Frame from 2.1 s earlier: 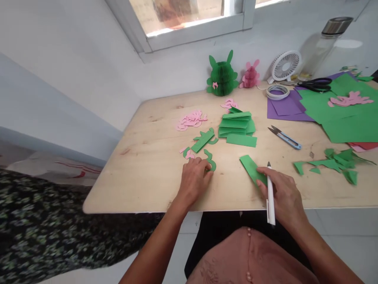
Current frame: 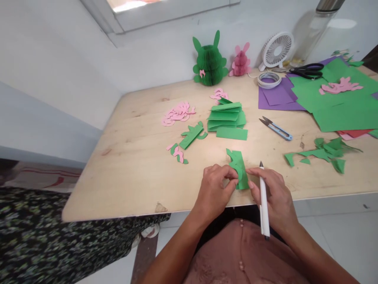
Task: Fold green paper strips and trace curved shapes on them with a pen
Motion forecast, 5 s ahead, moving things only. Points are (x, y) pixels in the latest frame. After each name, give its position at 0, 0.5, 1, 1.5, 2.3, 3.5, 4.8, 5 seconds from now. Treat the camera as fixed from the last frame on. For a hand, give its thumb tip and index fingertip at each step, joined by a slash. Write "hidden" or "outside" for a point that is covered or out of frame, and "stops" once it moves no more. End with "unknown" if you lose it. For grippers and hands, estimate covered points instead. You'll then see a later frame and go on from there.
white pen: (264, 200) (287, 200) (312, 218) (318, 219) (295, 211) (245, 196) (236, 194) (237, 193)
folded green paper strip: (240, 170) (240, 171) (240, 175) (241, 174) (225, 171) stops
curvy green paper template: (235, 165) (250, 166) (269, 170) (274, 172) (258, 171) (224, 171) stops
left hand: (234, 182)/(237, 182) (230, 174)/(233, 176) (233, 162)/(245, 164) (234, 158)/(240, 162) (223, 186)/(228, 173) (219, 185)/(224, 175) (218, 183)/(222, 171) (219, 183)/(223, 167)
right hand: (251, 183)/(249, 174) (259, 174)/(263, 167) (278, 182)/(282, 173) (283, 184)/(288, 175) (266, 182)/(270, 173) (234, 182)/(231, 171) (232, 183)/(225, 173) (233, 183)/(225, 174)

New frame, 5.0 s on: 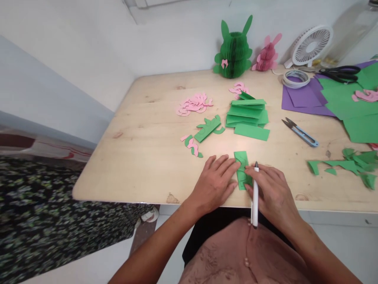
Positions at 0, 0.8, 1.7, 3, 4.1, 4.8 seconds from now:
white pen: (255, 195) (255, 195) (255, 196) (255, 194) (254, 195) (256, 206)
right hand: (251, 184)/(244, 174) (249, 183)/(245, 174) (249, 184)/(245, 174) (250, 183)/(245, 174) (248, 184)/(244, 175) (248, 188)/(243, 185)

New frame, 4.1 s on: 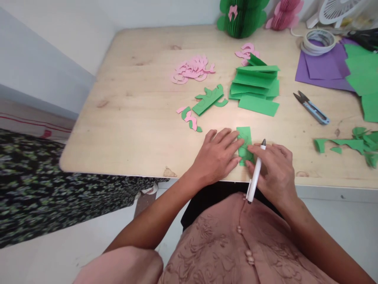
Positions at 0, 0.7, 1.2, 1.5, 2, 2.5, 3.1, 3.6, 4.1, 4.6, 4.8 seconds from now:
white pen: (255, 171) (257, 182) (257, 181) (261, 185) (258, 189) (258, 188) (258, 189) stops
left hand: (240, 157)/(243, 143) (237, 155)/(242, 143) (239, 155)/(242, 143) (239, 156)/(242, 143) (235, 150)/(241, 142) (237, 150)/(239, 143) (239, 152)/(240, 144) (239, 152)/(241, 144) (238, 151)/(240, 144) (237, 157)/(241, 147) (237, 159)/(243, 145)
right hand: (250, 161)/(247, 151) (250, 164)/(245, 161) (249, 164)/(246, 161) (251, 166)/(247, 162) (250, 169)/(245, 168) (250, 169)/(243, 167) (250, 169)/(241, 166) (250, 168)/(242, 167) (251, 169)/(242, 166) (251, 169)/(243, 167) (251, 169)/(240, 164)

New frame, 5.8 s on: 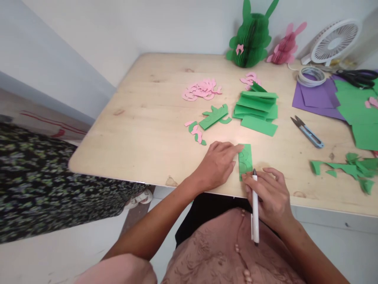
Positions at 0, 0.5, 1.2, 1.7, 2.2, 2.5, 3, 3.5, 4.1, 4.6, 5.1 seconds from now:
white pen: (255, 207) (255, 207) (255, 206) (255, 205) (304, 212) (294, 190) (277, 208) (274, 204) (272, 138) stops
left hand: (233, 162)/(244, 151) (237, 164)/(243, 161) (238, 166)/(243, 160) (240, 170)/(243, 160) stops
right hand: (250, 185)/(243, 182) (250, 185)/(242, 182) (249, 184)/(242, 181) (250, 184)/(240, 180) (264, 185)/(256, 170) (256, 179)/(256, 174) (253, 185)/(246, 176) (255, 184)/(249, 173) (249, 138)/(250, 142) stops

